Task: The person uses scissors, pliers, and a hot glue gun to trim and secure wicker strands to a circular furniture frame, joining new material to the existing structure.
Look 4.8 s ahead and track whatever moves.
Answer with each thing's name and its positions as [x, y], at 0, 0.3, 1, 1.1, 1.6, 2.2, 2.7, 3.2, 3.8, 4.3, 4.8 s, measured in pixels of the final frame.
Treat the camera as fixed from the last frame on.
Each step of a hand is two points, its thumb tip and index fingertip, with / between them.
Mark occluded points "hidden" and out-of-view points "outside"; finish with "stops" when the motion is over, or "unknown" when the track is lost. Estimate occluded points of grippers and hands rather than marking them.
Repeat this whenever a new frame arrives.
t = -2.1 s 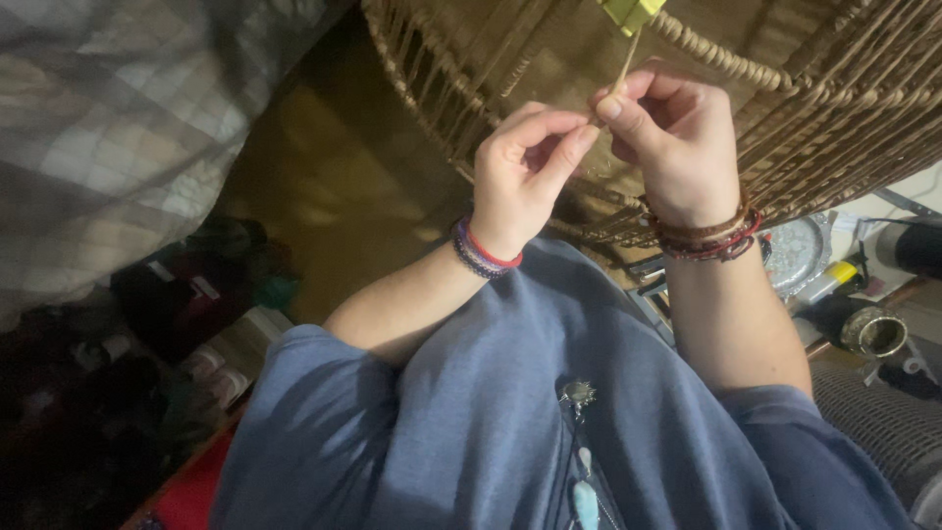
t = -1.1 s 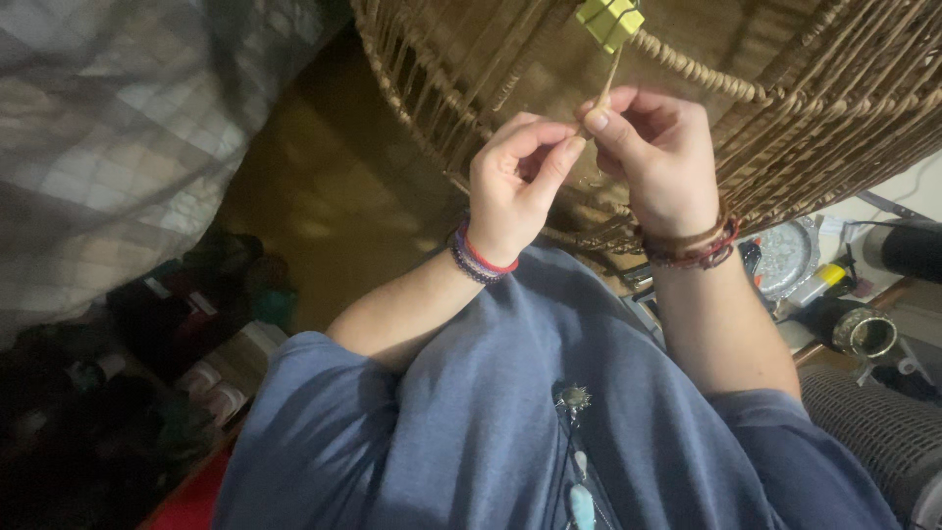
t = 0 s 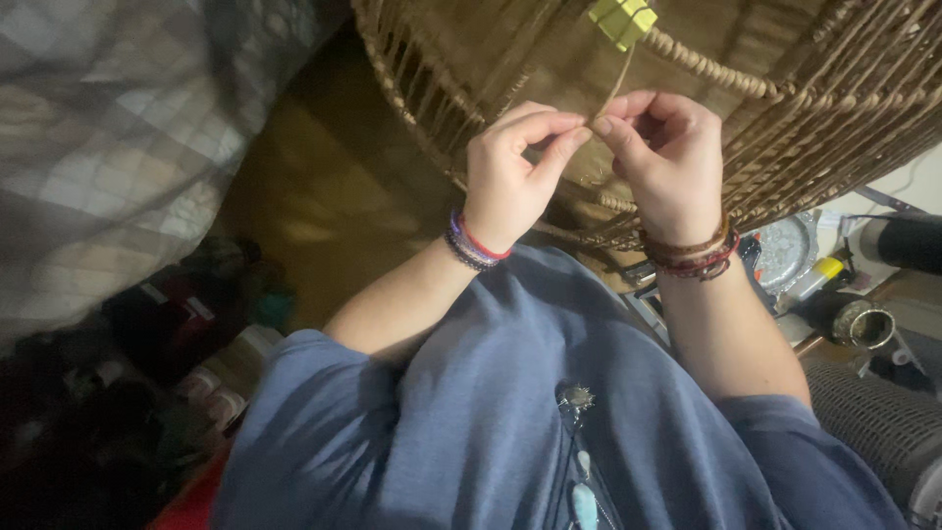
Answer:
tan wicker strand: [605, 106] [610, 104] [605, 112] [605, 111] [599, 109] [545, 117] [545, 117] [545, 117] [545, 117] [574, 115] [569, 120]
yellow and black needle-nose pliers: hidden hidden hidden hidden [755, 329] [755, 329] [755, 329] [748, 317] [748, 359] [661, 297] [605, 226]
left hand: [584, 129]/[583, 126] [583, 128]/[580, 126] [510, 158]/[495, 162] [524, 156]/[501, 163] [554, 176]/[532, 192] [633, 269]/[640, 276] [762, 326]/[760, 334] [763, 324]/[774, 327] [645, 264]/[692, 251] [572, 150]/[579, 143] [560, 119]/[560, 143]
right hand: [595, 117]/[605, 120] [598, 115]/[606, 124] [603, 116]/[607, 126] [601, 117]/[605, 123] [603, 117]/[603, 124] [661, 237]/[666, 226] [729, 369]/[740, 363] [748, 329]/[754, 320] [749, 383]/[759, 376] [664, 325]/[665, 312] [586, 261]/[598, 219]

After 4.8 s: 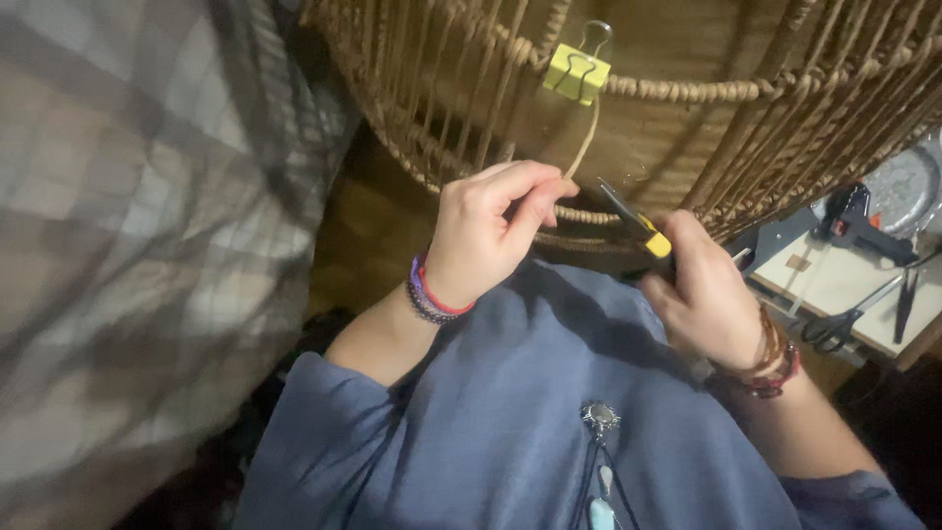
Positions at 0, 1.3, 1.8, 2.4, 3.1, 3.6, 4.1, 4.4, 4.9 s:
yellow and black needle-nose pliers: [653, 240] [628, 217] [629, 216] [611, 207] [613, 219] [626, 217] [645, 249] [749, 300] [857, 302]
left hand: [560, 179]/[568, 197] [538, 171]/[541, 181] [514, 175]/[537, 171] [544, 182]/[560, 205] [555, 193]/[563, 220] [554, 192]/[574, 212] [552, 182]/[566, 163] [765, 281]/[776, 287] [834, 255]/[828, 257]
right hand: [645, 278]/[646, 231] [633, 256]/[643, 229] [633, 257]/[637, 230] [617, 241]/[625, 213] [627, 260]/[636, 220] [640, 255]/[645, 223] [659, 294]/[679, 257] [742, 332]/[773, 316] [865, 318]/[882, 321]

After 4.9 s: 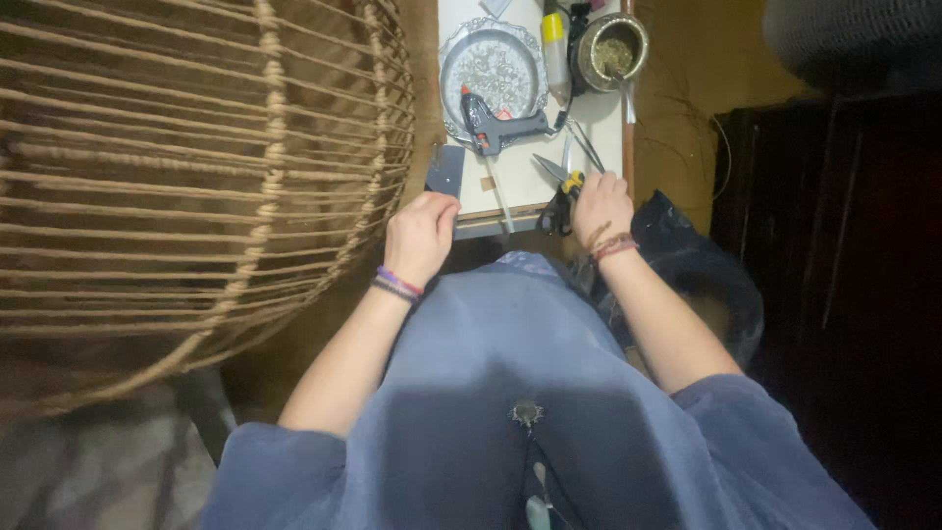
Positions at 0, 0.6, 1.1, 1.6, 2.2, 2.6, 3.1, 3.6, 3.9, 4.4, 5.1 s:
tan wicker strand: [16, 401] [16, 401] [16, 401] [20, 407] outside outside outside [39, 378] [116, 384] [9, 413] outside
yellow and black needle-nose pliers: [570, 183] [572, 154] stops
dark gray metal stapler: [445, 172] [446, 181] [330, 318] [327, 300] [203, 382] [182, 403] [188, 404] [168, 386] [167, 365] [222, 346] [302, 403]
left hand: [453, 205]/[457, 206] [462, 213]/[418, 155] [341, 388]/[212, 361] [35, 444]/[52, 434] outside outside outside [91, 468]/[57, 418] [145, 429]/[116, 398] [14, 451]/[28, 450] [250, 446]/[202, 401]
right hand: [584, 192]/[594, 186] [550, 191]/[556, 164] [356, 341]/[344, 308] [352, 335]/[328, 313] [213, 410]/[193, 372] [186, 432]/[171, 384] [194, 433]/[182, 388] [172, 427]/[177, 377] [169, 422]/[187, 374] [223, 391]/[254, 367] [303, 401]/[304, 370]

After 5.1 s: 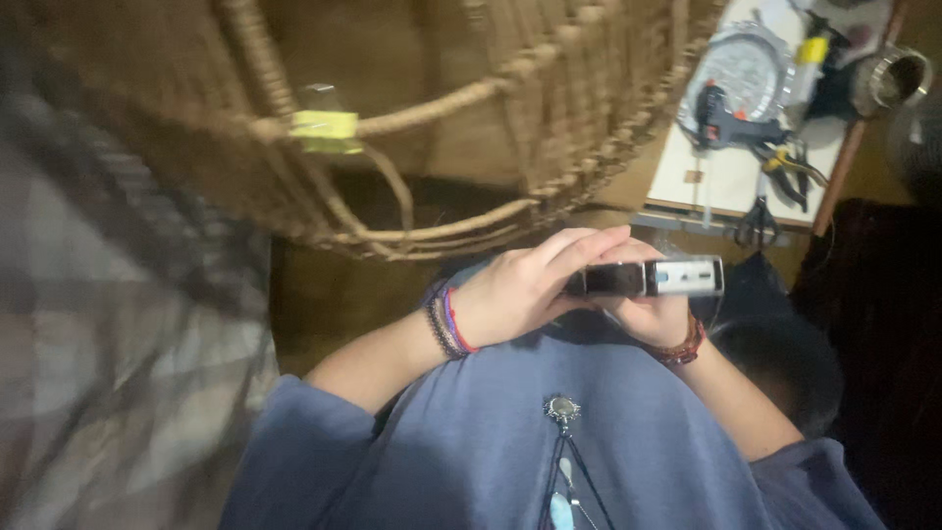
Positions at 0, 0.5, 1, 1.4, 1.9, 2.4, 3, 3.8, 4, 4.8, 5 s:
yellow and black needle-nose pliers: [782, 162] [782, 162] [782, 162] [782, 162] [782, 162] [782, 156] [837, 179] outside [929, 222] [941, 219] [914, 221]
dark gray metal stapler: [645, 278] [853, 294] outside outside [933, 202] [910, 195] [902, 184] [898, 190] [892, 185] [913, 181] [900, 185]
left hand: [593, 304]/[621, 230] [838, 323]/[899, 231] [927, 241]/outside [892, 232]/outside [873, 224]/[925, 178] [858, 214]/[901, 168] [822, 219]/[892, 153] [831, 203]/[894, 154] [808, 217]/[891, 149] [826, 197]/[915, 153] [826, 198]/[906, 160]
right hand: [584, 293]/[598, 262] [783, 311]/[769, 270] [871, 216]/[855, 192] [757, 212]/[777, 188] [788, 196]/[793, 187] [808, 152]/[808, 139] [866, 203]/[864, 195] [938, 254]/[910, 228] outside/[936, 196] outside outside

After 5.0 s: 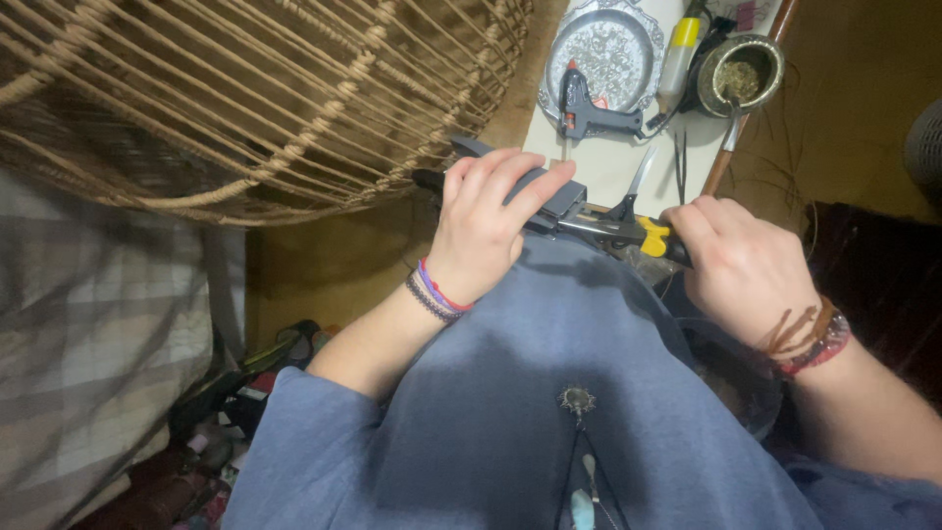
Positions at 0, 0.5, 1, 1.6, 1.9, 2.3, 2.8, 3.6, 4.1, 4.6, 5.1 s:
tan wicker strand: hidden hidden hidden hidden hidden [77, 169] [77, 169] outside outside stops
yellow and black needle-nose pliers: [649, 236] [654, 235] [653, 185] [645, 181] stops
dark gray metal stapler: [533, 196] [530, 197] [513, 171] [530, 145] [526, 150] [512, 159] stops
black tweezers: [680, 166] [680, 166] [680, 166] [686, 137] [588, 175] [344, 268] outside outside outside outside outside
left hand: [509, 202]/[566, 169] [507, 213]/[551, 168] [525, 168]/[503, 136] [535, 147]/[506, 109] [525, 161]/[511, 124] [390, 204]/[389, 191] [102, 203]/[22, 182] [18, 200]/outside outside outside outside
right hand: [695, 252]/[676, 225] [675, 250]/[671, 222] [676, 183]/[676, 192] [686, 154]/[691, 157] [691, 159]/[695, 158] [515, 233]/[511, 218] [283, 237]/[263, 218] [148, 214]/[121, 197] [121, 211]/[96, 199] [199, 211]/[164, 188] [133, 215]/[127, 195]

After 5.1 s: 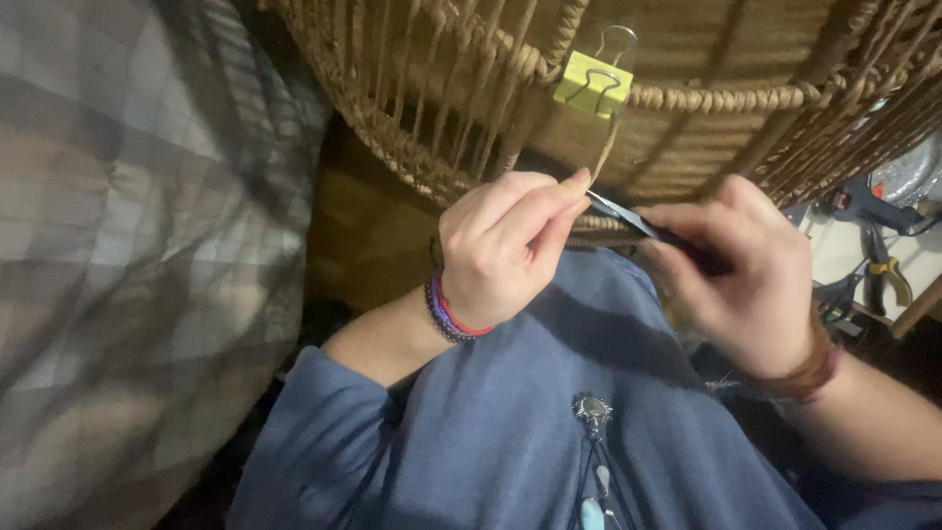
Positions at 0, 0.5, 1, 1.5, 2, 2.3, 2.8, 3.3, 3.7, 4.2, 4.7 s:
tan wicker strand: [602, 159] [594, 158] [590, 167] [592, 162] [591, 159] [591, 161] [591, 162] [588, 169] [598, 163] [592, 170] [589, 187]
black tweezers: [648, 230] [621, 217] [619, 204] [618, 197] [616, 191] [639, 214] [642, 215] [644, 219] [635, 213] [664, 233] [630, 238]
left hand: [579, 196]/[587, 184] [573, 188]/[576, 179] [572, 200]/[576, 180] [578, 184]/[576, 192] [581, 183]/[570, 195] [580, 182]/[572, 194] [582, 181]/[571, 195] [567, 172]/[577, 188] [584, 194]/[583, 184] [575, 222]/[573, 186] [563, 224]/[576, 209]
right hand: [646, 242]/[646, 218] [634, 243]/[632, 215] [653, 223]/[648, 202] [655, 227]/[649, 203] [659, 234]/[641, 196] [646, 221]/[644, 202] [636, 225]/[638, 206] [637, 221]/[640, 200] [661, 228]/[656, 204] [697, 248]/[693, 233] [655, 254]/[656, 235]

